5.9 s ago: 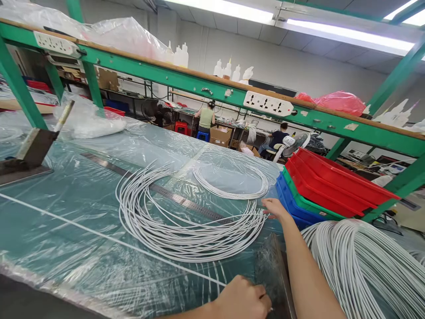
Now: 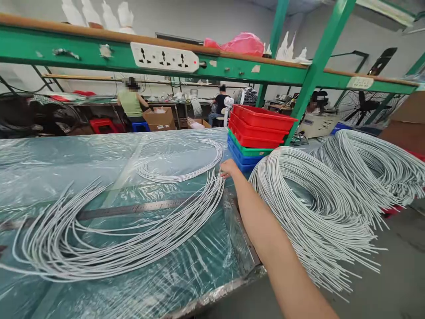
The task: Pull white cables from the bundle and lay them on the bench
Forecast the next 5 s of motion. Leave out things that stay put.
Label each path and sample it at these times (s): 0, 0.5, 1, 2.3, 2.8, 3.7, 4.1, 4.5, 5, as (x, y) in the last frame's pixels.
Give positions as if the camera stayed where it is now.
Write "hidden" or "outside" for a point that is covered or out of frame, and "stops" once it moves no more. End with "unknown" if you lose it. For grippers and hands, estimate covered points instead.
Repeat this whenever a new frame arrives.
white cable: hidden hidden hidden (63, 301) outside outside outside outside outside

